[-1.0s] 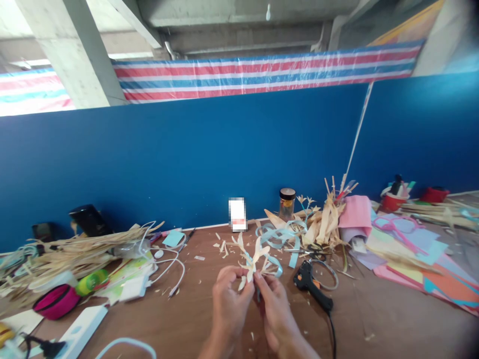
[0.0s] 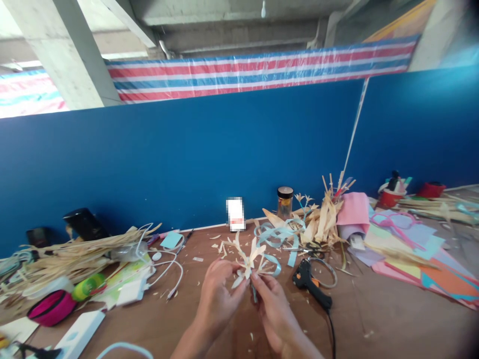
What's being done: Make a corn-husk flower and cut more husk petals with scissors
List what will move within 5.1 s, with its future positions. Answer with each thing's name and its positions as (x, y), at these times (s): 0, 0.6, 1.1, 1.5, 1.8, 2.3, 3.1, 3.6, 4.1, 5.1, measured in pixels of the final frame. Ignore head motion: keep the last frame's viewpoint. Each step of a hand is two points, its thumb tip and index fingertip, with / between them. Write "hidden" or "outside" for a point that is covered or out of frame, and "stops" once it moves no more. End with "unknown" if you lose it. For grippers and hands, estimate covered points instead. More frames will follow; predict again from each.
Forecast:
corn-husk flower with blue-wrapped stem: (249, 263) (253, 262) (246, 262) (251, 266) (253, 270) (251, 265) (256, 276) stops
left hand: (245, 279)/(246, 271) (257, 300)/(260, 299) (246, 292)/(248, 301) (247, 295)/(248, 306) (247, 296)/(248, 301) (256, 297)/(259, 302) (250, 289)/(256, 294) (251, 279)/(255, 294) (253, 288)/(256, 293) (256, 286)/(255, 295)
right hand: (253, 275)/(250, 274) (258, 274)/(257, 275) (259, 278)/(256, 282) (271, 272)/(270, 270) (259, 261)/(246, 256) (254, 273)/(247, 282) (259, 288)/(258, 291) (258, 291)/(255, 292) (259, 288)/(253, 288) (256, 289)/(252, 294)

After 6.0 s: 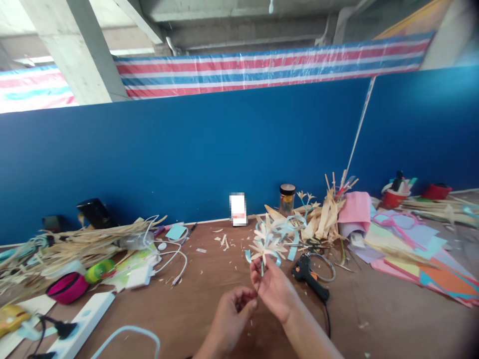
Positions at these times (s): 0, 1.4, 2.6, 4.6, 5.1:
corn-husk flower with blue-wrapped stem: (265, 245) (259, 242) (192, 204) (192, 205) (196, 204)
left hand: (257, 299)/(257, 300) (253, 294)/(255, 302) (202, 234)/(203, 232) (193, 233)/(195, 231) (198, 231)/(199, 230)
right hand: (264, 255)/(262, 257) (252, 267)/(248, 266) (256, 273)/(252, 267) unknown

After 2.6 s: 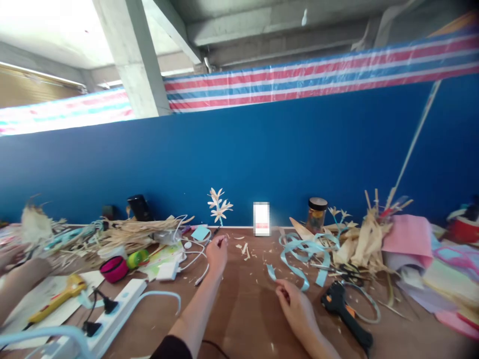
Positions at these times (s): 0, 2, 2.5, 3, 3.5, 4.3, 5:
corn-husk flower with blue-wrapped stem: (219, 208) (218, 209) (221, 208) (204, 218) (254, 223) (291, 251) (283, 244)
left hand: (226, 239)/(227, 236) (217, 236)/(218, 234) (222, 235)/(222, 234) (224, 239)/(223, 236) (267, 266)/(268, 264) (284, 294)/(286, 288) (278, 289)/(281, 284)

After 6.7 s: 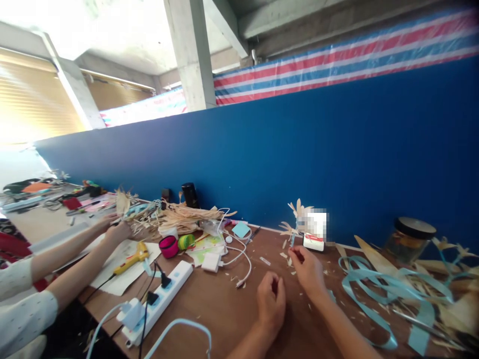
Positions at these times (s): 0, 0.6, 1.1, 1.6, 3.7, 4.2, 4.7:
corn-husk flower with blue-wrapped stem: (296, 224) (260, 233) (250, 223) (247, 221) (253, 228) (255, 222) (247, 227)
left hand: (279, 280)/(280, 289) (285, 285)/(286, 297) (282, 288)/(285, 298) (272, 288)/(280, 299) (260, 255)/(254, 249) (255, 249)/(255, 251) (239, 250)/(239, 252)
right hand: (291, 251)/(289, 253) (277, 255)/(276, 257) (259, 247)/(256, 248) (245, 243)/(245, 245) (323, 326)/(313, 315) (321, 326)/(311, 315) (319, 329)/(309, 315)

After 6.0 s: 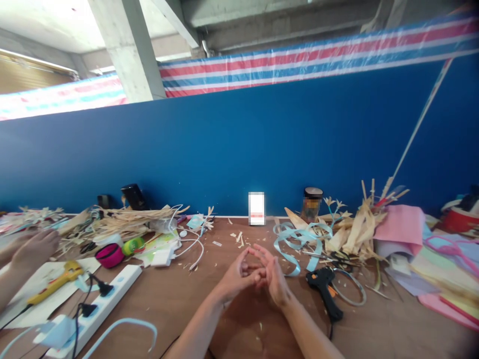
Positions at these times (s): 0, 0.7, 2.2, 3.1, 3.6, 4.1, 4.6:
left hand: (259, 276)/(252, 248) (232, 249)/(230, 250) (266, 279)/(271, 283) (251, 252)/(255, 254) (228, 233)/(230, 235) (236, 242)/(237, 239) (250, 251)/(264, 254)
right hand: (275, 255)/(257, 245) (275, 255)/(262, 241) (293, 248)/(267, 241) (284, 248)/(259, 241) (276, 249)/(254, 246) (259, 258)/(258, 248) (254, 265)/(257, 252)

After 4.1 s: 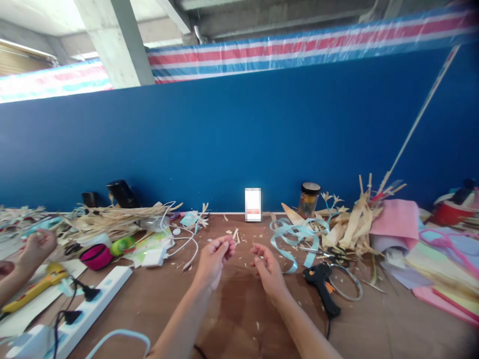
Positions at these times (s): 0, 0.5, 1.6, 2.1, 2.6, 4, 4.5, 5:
small pale husk scrap: hidden hidden hidden hidden hidden (253, 296) (240, 276) hidden
left hand: (232, 241)/(233, 237) (247, 250)/(261, 252) (248, 271)/(253, 267) (242, 269)/(246, 262) (257, 277)/(255, 255) (235, 266)/(236, 272) (235, 271)/(239, 273) (209, 271)/(213, 264)
right hand: (256, 257)/(255, 246) (251, 264)/(254, 250) (249, 262)/(246, 261) (287, 245)/(280, 241) (266, 263)/(256, 250) (285, 230)/(284, 236) (257, 234)/(256, 233) (236, 238)/(238, 233)

